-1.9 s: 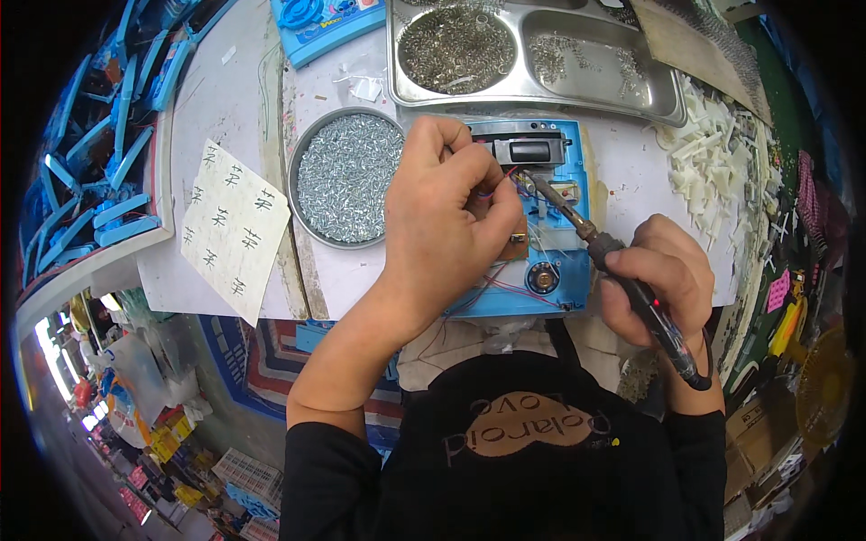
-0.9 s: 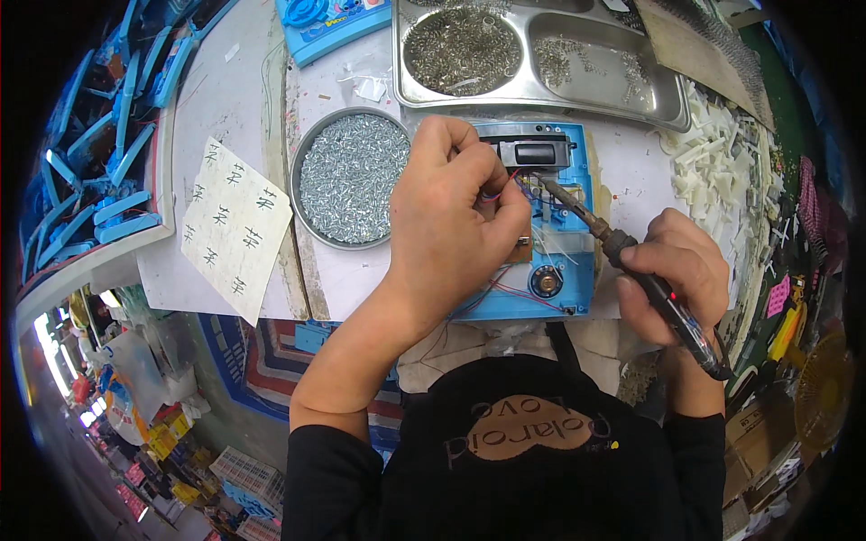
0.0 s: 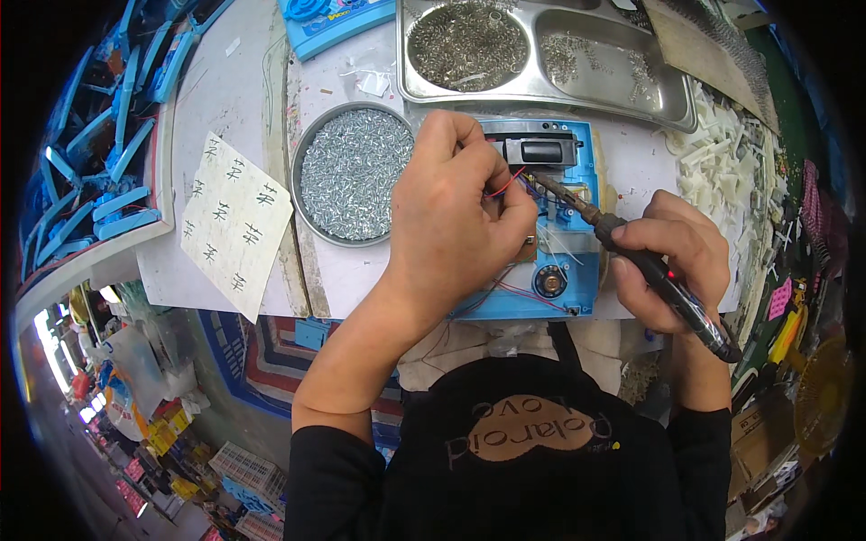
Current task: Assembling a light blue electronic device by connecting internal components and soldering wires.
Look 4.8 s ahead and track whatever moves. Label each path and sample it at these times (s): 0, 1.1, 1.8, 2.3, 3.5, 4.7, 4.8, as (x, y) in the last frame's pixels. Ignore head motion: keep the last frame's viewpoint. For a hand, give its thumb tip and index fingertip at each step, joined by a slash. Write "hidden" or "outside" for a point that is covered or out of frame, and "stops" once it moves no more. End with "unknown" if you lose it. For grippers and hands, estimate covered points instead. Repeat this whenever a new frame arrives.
black soldering iron: (636, 254) (665, 270) (691, 231) (613, 207) (659, 301) (682, 302) (679, 302)
thin red wire: (506, 184) (507, 182) (525, 178) stops
thin white wires: (553, 250) (553, 250) (568, 236) (566, 226) (541, 262) stops
left hand: (508, 185)/(495, 184) (507, 182)/(494, 182) (543, 239)/(551, 229) (544, 231)/(537, 222) (525, 260)/(536, 248) stops
right hand: (617, 254)/(623, 231) (649, 276)/(667, 254) (655, 268)/(680, 227) (580, 229)/(595, 176) (638, 308)/(634, 286) (665, 316)/(665, 286) (664, 316)/(663, 288)

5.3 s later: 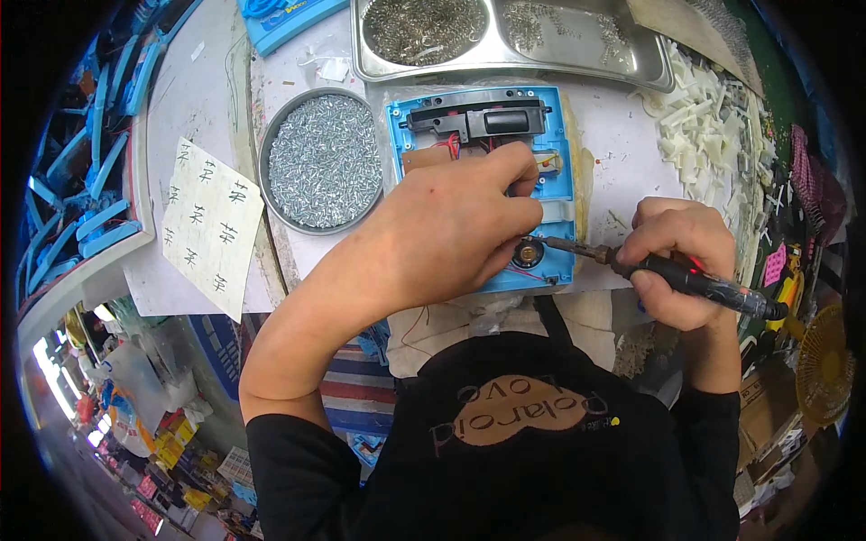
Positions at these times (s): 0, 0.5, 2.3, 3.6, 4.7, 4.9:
thin white wires: (524, 237) hidden (510, 209) hidden hidden hidden
left hand: (506, 237)/(516, 225) (506, 237)/(519, 226) (475, 241)/(511, 221) (503, 217)/(525, 172) (519, 160)/(526, 143) (520, 146)/(521, 128)
right hand: (634, 281)/(629, 255) (628, 277)/(619, 255) (604, 192)/(609, 172) (547, 164)/(561, 168) unknown

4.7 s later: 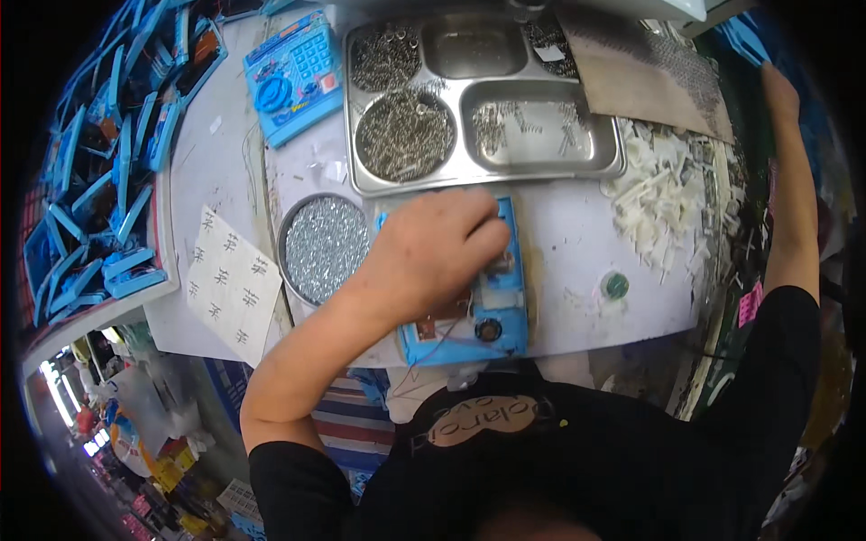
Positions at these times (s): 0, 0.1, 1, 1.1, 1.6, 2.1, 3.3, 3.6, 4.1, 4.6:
light blue plastic back cover: (744, 41) (753, 45) hidden (818, 136) (769, 132) (555, 228) (479, 192) (693, 196) (662, 230) (482, 265)
left hand: (483, 256)/(486, 245) (483, 245)/(482, 235) (491, 291)/(495, 264) (490, 294)/(492, 267) (490, 287)/(502, 265) (403, 271)/(464, 217) (410, 283)/(431, 215) (503, 348)/(498, 280) (510, 335)/(507, 261) (440, 314)/(398, 232)
right hand: (763, 69)/(763, 62) (776, 90)/(781, 87) (833, 200)/(827, 192) (825, 221)/(820, 209) (789, 221)/(783, 207) (668, 283)/(649, 249) (600, 238)/(618, 132) (735, 294)/(735, 227) (718, 304)/(714, 245) (542, 317)/(565, 254)

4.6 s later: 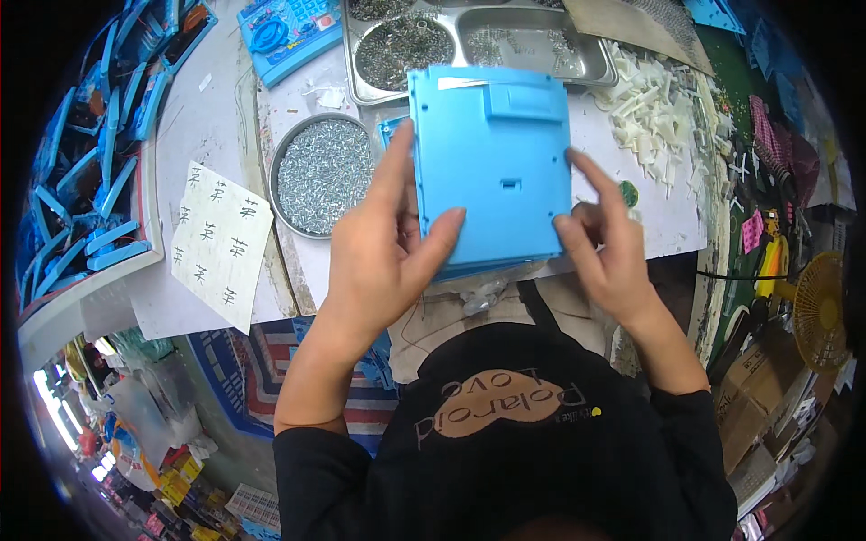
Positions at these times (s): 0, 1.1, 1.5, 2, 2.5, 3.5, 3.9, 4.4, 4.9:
light blue plastic back cover: (491, 165) (466, 190) (466, 180) (460, 187) stops
left hand: (452, 217)/(402, 134) (431, 245)/(393, 196) (435, 241)/(404, 195) (444, 295)/(438, 292) (344, 220)/(329, 218) (315, 181)/(310, 181) (356, 169)/(354, 163) (383, 167)/(388, 153) (380, 176)/(375, 163)
right hand: (559, 221)/(573, 154) (530, 236)/(510, 173) (518, 231)/(478, 166) (451, 271)/(415, 246) (436, 276)/(374, 226) (348, 120)/(345, 114) (513, 100)/(519, 91) (512, 97)/(505, 84) (337, 130)/(328, 130)

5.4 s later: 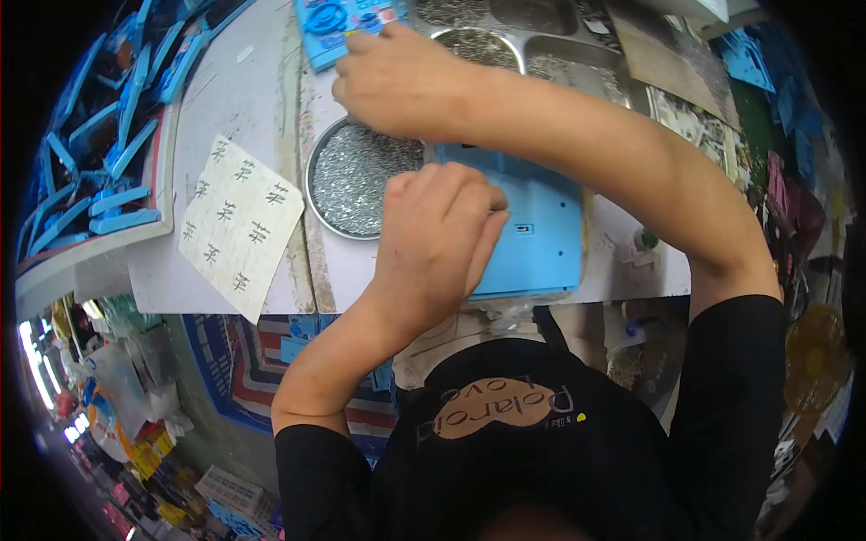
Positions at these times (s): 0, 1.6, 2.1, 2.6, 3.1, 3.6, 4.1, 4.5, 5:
gray electric screwdriver: hidden hidden (753, 316) (694, 242) (727, 359) (726, 364) (676, 218) (668, 44) (604, 26)
left hand: (491, 217)/(494, 208) (484, 230)/(476, 226) (538, 258)/(543, 251) (377, 198)/(368, 194) (370, 162)/(360, 164) (512, 267)/(501, 259) (516, 268)/(503, 258) (514, 271)/(501, 260) (518, 261)/(511, 250)

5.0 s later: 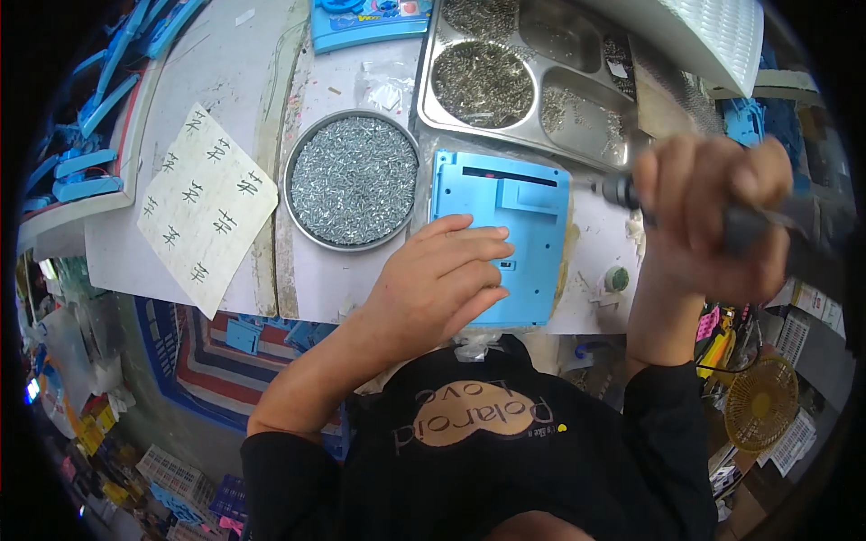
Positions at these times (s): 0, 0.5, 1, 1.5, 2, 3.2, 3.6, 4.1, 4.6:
gray electric screwdriver: (737, 216) (712, 313) (631, 96) (599, 77) (614, 136) (543, 368) (499, 482) (527, 518) (555, 459)
left hand: (493, 293)/(490, 284) (480, 277)/(484, 265) (372, 201)/(365, 190) (368, 196)/(363, 194) (420, 237)/(420, 225) (413, 286)/(406, 285) (430, 300)/(431, 292) (436, 320)/(431, 318) (373, 315)/(378, 271)
right hand: (756, 252)/(726, 186) (716, 428)/(692, 328) (602, 94)/(526, 74) (450, 97)/(474, 106) (452, 170)/(478, 156) (401, 354)/(432, 330) (447, 506)/(443, 390) outside/(481, 451) (419, 428)/(444, 398)

